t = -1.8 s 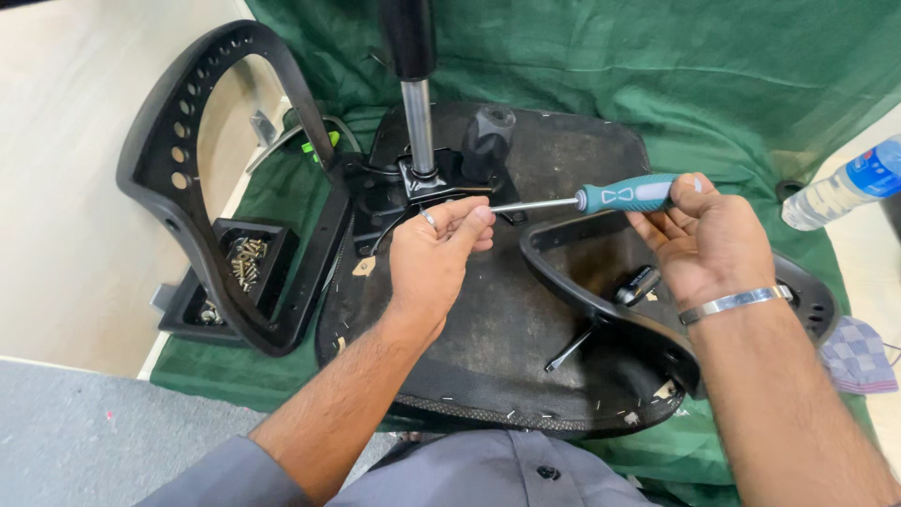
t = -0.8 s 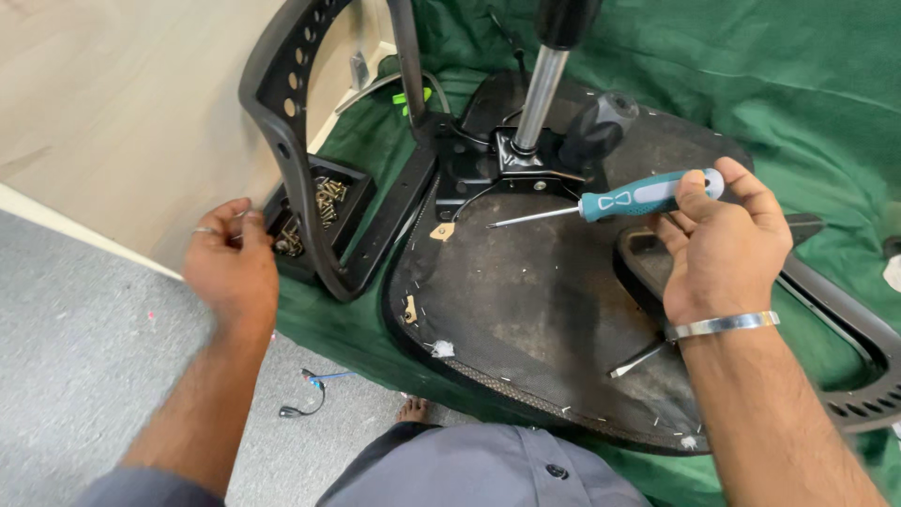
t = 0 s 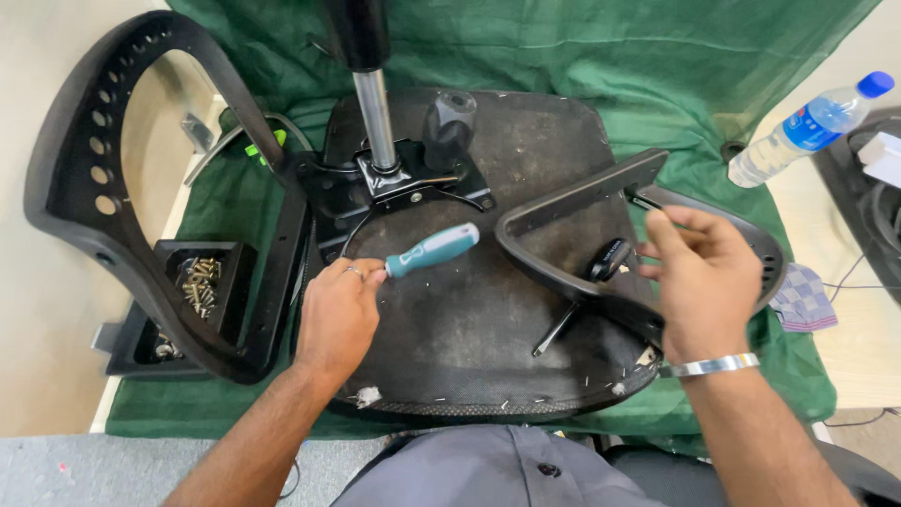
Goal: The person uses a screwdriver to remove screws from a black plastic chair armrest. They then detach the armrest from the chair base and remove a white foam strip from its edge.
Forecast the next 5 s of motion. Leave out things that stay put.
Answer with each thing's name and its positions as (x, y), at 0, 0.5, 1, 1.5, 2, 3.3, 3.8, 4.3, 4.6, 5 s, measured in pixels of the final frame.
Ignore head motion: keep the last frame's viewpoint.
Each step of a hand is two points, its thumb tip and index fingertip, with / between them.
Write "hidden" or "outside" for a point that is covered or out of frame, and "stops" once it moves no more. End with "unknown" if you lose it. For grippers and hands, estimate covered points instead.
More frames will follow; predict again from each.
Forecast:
teal-handled screwdriver: (398, 265) (422, 269) (399, 239) stops
black plastic armrest: (648, 289) (694, 299) (794, 291) outside (644, 146) (584, 176) stops
curved white trim strip: (692, 231) (704, 229) (779, 216) (806, 151) (687, 100) (644, 120) (645, 111) (645, 116) (646, 113) (647, 124)
left hand: (378, 272)/(380, 269) (442, 269)/(451, 249) (576, 292)/(653, 244) (680, 239)/(667, 110) (575, 254)/(549, 210) (531, 294)/(521, 258) (529, 294)/(519, 257) (529, 294)/(520, 259) (532, 295)/(520, 258) (542, 279)/(535, 244)
right hand: (655, 222)/(664, 217) (721, 297)/(708, 305) (773, 277)/(759, 276) outside (672, 111)/(657, 101) (546, 316)/(553, 300) (530, 308)/(549, 291) (529, 309)/(550, 300) (532, 325)/(555, 288) (547, 307)/(546, 287)

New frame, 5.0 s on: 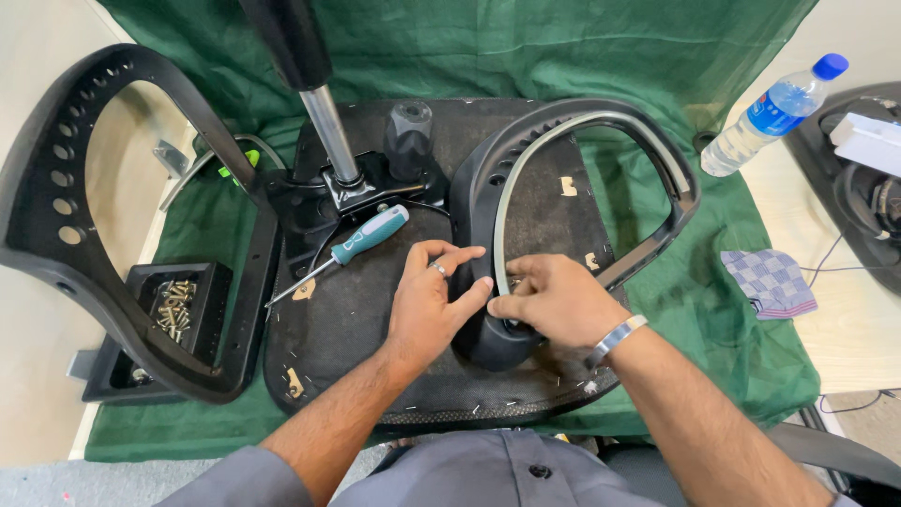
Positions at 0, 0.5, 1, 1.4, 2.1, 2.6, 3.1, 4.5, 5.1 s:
black plastic armrest: (514, 179) (511, 178) (506, 180) (506, 180) (506, 180) (506, 180) (529, 173) (712, 201) (743, 175)
curved white trim strip: (570, 124) (567, 115) (580, 117) (621, 192) (585, 307) (724, 264) (722, 276) (737, 237) (737, 237)
left hand: (487, 283)/(479, 249) (505, 247)/(508, 251) (446, 257)/(463, 260) (413, 265)/(437, 271) (355, 249)/(375, 246) (465, 263)/(467, 248) (522, 285)/(453, 240) (713, 309)/(649, 264) (766, 341)/(740, 270)
right hand: (494, 310)/(498, 290) (500, 301)/(498, 274) (755, 218)/(790, 184) (782, 233)/(763, 197) (710, 224)/(696, 227) (870, 302)/(856, 299) (825, 328)/(853, 345) (855, 331)/(892, 266) (876, 276)/outside

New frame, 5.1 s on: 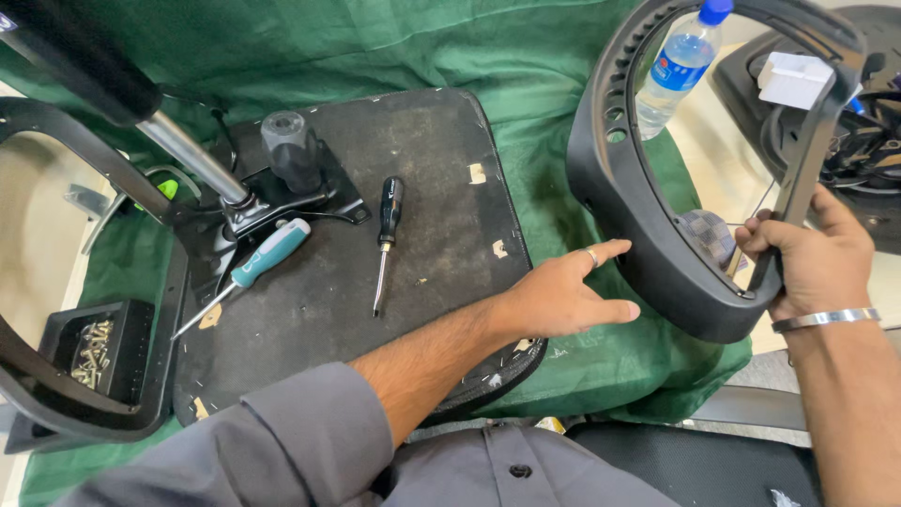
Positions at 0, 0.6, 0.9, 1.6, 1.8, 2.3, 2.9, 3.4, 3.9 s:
teal-handled screwdriver: (245, 275) (245, 275) (245, 275) (259, 279) (273, 280) (316, 279) (197, 303) (182, 315) (198, 305)
black-handled screwdriver: (386, 242) (386, 242) (386, 242) (402, 250) (408, 248) (336, 295) (210, 316) (192, 329) (208, 315)
black plastic armrest: (626, 148) (611, 188) (599, 186) (522, 216) (522, 216) (522, 216) (522, 216) (522, 216) hidden
left hand: (627, 319)/(617, 247) (608, 316)/(608, 265) (502, 291)/(500, 260) (215, 327)/(188, 306) (217, 330)/(211, 319) (276, 332)/(290, 335) (132, 364)/(164, 367) (151, 362)/(166, 386) (174, 344)/(186, 368)
right hand: (755, 238)/(783, 179) (703, 258)/(723, 223) (699, 243)/(737, 222) (361, 275)/(379, 246) (372, 266)/(389, 232) (295, 321)/(301, 311) (233, 262)/(254, 278) (306, 225)/(328, 207) (256, 168)/(272, 127)

